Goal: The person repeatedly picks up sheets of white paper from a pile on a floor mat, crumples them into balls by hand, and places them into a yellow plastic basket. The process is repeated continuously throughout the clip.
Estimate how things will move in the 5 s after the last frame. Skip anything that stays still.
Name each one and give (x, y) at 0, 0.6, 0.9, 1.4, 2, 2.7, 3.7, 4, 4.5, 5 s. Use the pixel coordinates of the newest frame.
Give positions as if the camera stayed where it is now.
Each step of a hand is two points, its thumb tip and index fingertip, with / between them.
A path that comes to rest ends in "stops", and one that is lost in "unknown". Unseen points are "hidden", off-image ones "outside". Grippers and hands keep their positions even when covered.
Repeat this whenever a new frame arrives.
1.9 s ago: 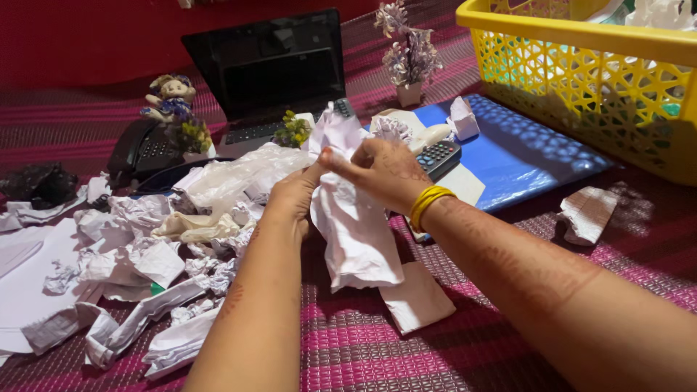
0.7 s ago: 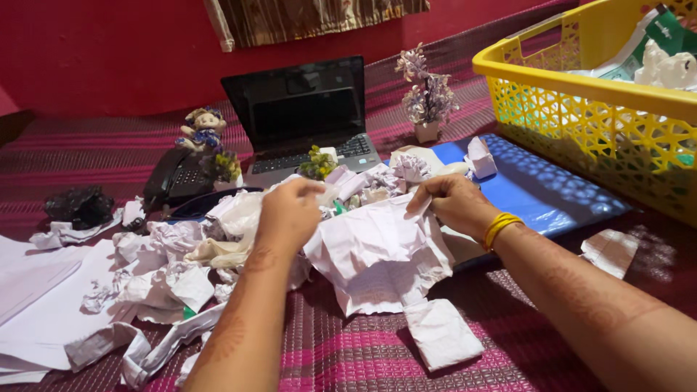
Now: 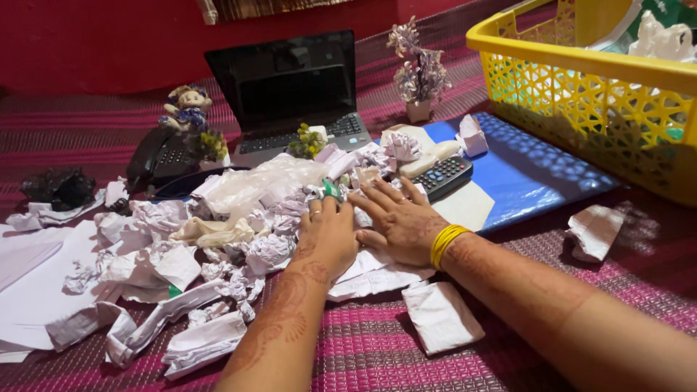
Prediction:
creased white paper sheet: (368, 272) (369, 259) (369, 248) (372, 239) (376, 237) (381, 227) (377, 221) (373, 218) (372, 209) (376, 199)
left hand: (359, 235)/(346, 208) (353, 216)/(349, 202) (350, 207)/(357, 200) (350, 202)/(361, 191) (345, 209)/(353, 198) (346, 205)/(356, 198) (363, 204)/(355, 188) (351, 200)/(349, 197) (341, 200)/(350, 185) (365, 209)/(349, 200)
right hand: (361, 236)/(351, 193) (377, 220)/(369, 196) (386, 241)/(381, 200) (399, 231)/(380, 190) (393, 215)/(390, 200) (404, 205)/(383, 191) (394, 210)/(389, 191) (399, 211)/(397, 197) (399, 198)/(385, 184) (392, 207)/(392, 191)

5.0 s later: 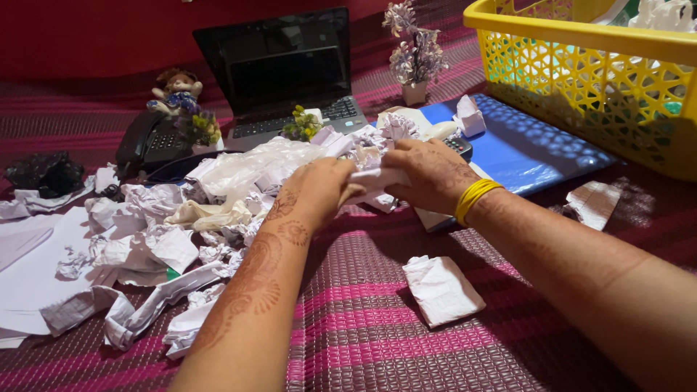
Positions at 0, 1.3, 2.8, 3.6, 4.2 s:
creased white paper sheet: (372, 180) (361, 153) (330, 154) (335, 165) (342, 168)
left hand: (361, 191)/(345, 181) (301, 150)/(301, 157) (342, 171)/(356, 176) (338, 183)/(346, 178) (331, 179)/(346, 173)
right hand: (389, 188)/(389, 172) (415, 152)/(410, 141) (348, 180)/(350, 173) (347, 186)/(353, 170) (345, 186)/(356, 167)

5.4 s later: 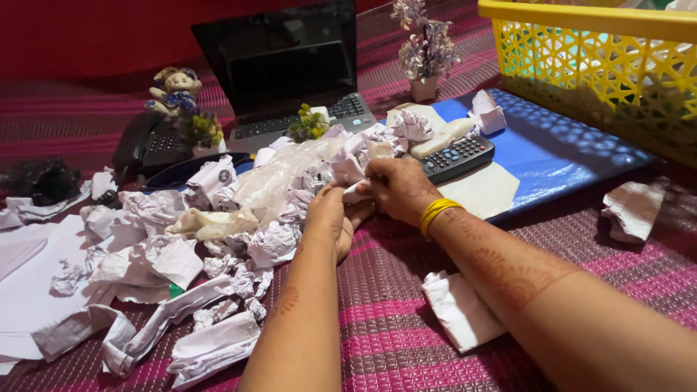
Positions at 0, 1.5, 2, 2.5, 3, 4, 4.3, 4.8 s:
creased white paper sheet: (353, 183) (356, 195) (360, 187) (362, 192) (364, 192) (509, 3) outside hidden
left hand: (344, 191)/(349, 179) (345, 183)/(355, 176) (349, 173)/(366, 177) (350, 179)/(363, 179) (355, 181)/(356, 183) (381, 154)/(380, 148) (393, 151)/(382, 136) (362, 171)/(341, 151)
right hand: (361, 183)/(370, 182) (360, 199)/(351, 179) (360, 174)/(368, 171) (358, 177)/(370, 173) (360, 181)/(373, 177) (522, 48)/(510, 21) outside (571, 43)/(643, 16)

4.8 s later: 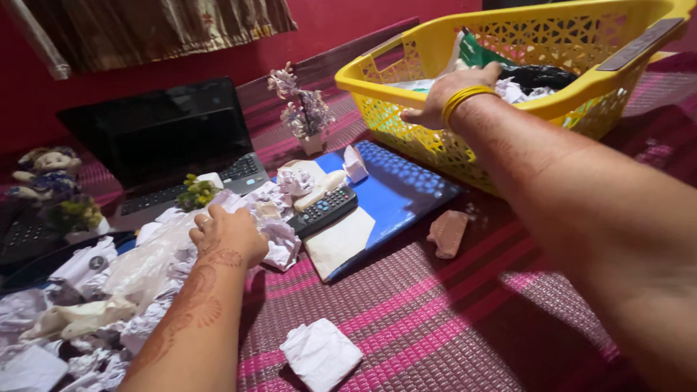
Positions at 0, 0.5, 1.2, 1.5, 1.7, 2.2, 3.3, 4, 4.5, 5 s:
square folded white paper: (321, 354) (321, 354) (321, 354) (321, 354) (321, 354) (321, 354) (321, 354) (316, 324) (248, 330) (250, 336)
wad of crumpled white paper: hidden hidden hidden hidden hidden hidden (222, 282) (251, 281) (226, 297) (223, 266)
translucent white plastic bag: (153, 259) (153, 259) (153, 259) (175, 253) (189, 250) (166, 259) (167, 249) (178, 250) (154, 268) (154, 268)
oblong folded white paper: hidden hidden hidden hidden hidden outside (174, 388) stops
crumpled cream wrapper: (78, 318) (78, 318) (78, 318) (78, 318) (78, 318) hidden (102, 338) stops
left hand: (262, 236)/(241, 219) (246, 262)/(226, 243) (229, 261)/(222, 246) (199, 268)/(200, 260) (181, 283)/(170, 265) (140, 279)/(137, 285) (195, 289)/(164, 274) (199, 289)/(163, 275) (220, 257)/(221, 256) (216, 255)/(216, 244)
right hand: (402, 120)/(445, 98) (484, 80)/(461, 69) (268, 179)/(279, 181) (225, 243)/(215, 237) (211, 273)/(203, 268) outside (226, 302)/(207, 235) (313, 299)/(309, 292) (235, 319)/(215, 291) (240, 252)/(243, 240)

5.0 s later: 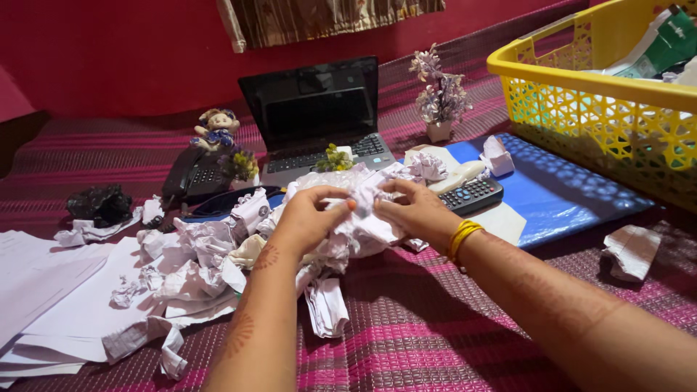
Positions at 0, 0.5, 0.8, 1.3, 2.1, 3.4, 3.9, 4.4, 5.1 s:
wad of crumpled white paper: (357, 218) (358, 202) (376, 187) (374, 202) (385, 204) (390, 198) (388, 193) (379, 204) (400, 191)
left hand: (354, 206)/(352, 197) (353, 201)/(354, 171) (372, 189)/(366, 182) (359, 192)/(357, 194) (366, 239)/(356, 225) (388, 178)/(373, 176) (353, 168)/(369, 185) (335, 171)/(351, 182) (336, 164)/(353, 173)
right hand: (375, 208)/(375, 199) (370, 195)/(361, 193) (388, 185)/(379, 171) (389, 197)/(379, 180) (387, 192)/(386, 185) (396, 179)/(386, 174) (398, 163)/(394, 160) (369, 192)/(365, 181) (401, 167)/(400, 163)

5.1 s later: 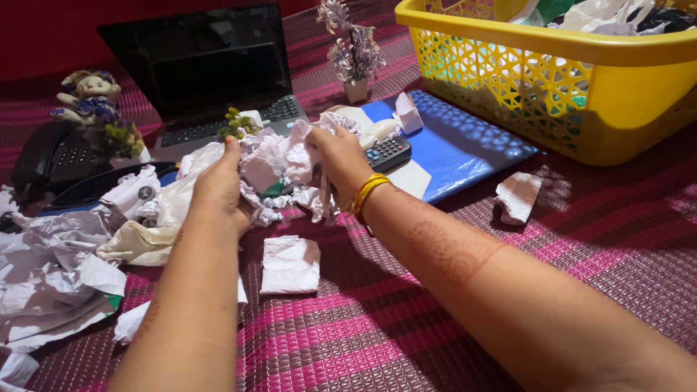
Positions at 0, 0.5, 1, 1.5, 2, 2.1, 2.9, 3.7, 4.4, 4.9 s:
wad of crumpled white paper: (308, 161) (349, 86) outside (586, 20) stops
bunch of crumpled white paper scraps: (259, 174) (283, 160) (286, 156) (290, 156) (264, 166) (263, 165) (278, 161) (300, 166) (286, 163) (296, 163)
left hand: (231, 134)/(256, 144) (254, 123)/(277, 137) (262, 124)/(281, 133) (266, 129)/(284, 138) (234, 147)/(254, 152) (235, 145)/(257, 148) (283, 165)/(274, 161) (317, 176)/(310, 164) (289, 169)/(284, 159) (288, 157)/(296, 163)
right hand: (307, 134)/(308, 130) (334, 88)/(343, 72) outside (431, 30)/(444, 9) (247, 166)/(271, 143) (260, 163)/(279, 143) (303, 160)/(308, 146) (316, 149)/(332, 146) (303, 162)/(306, 152) (315, 174)/(324, 150)

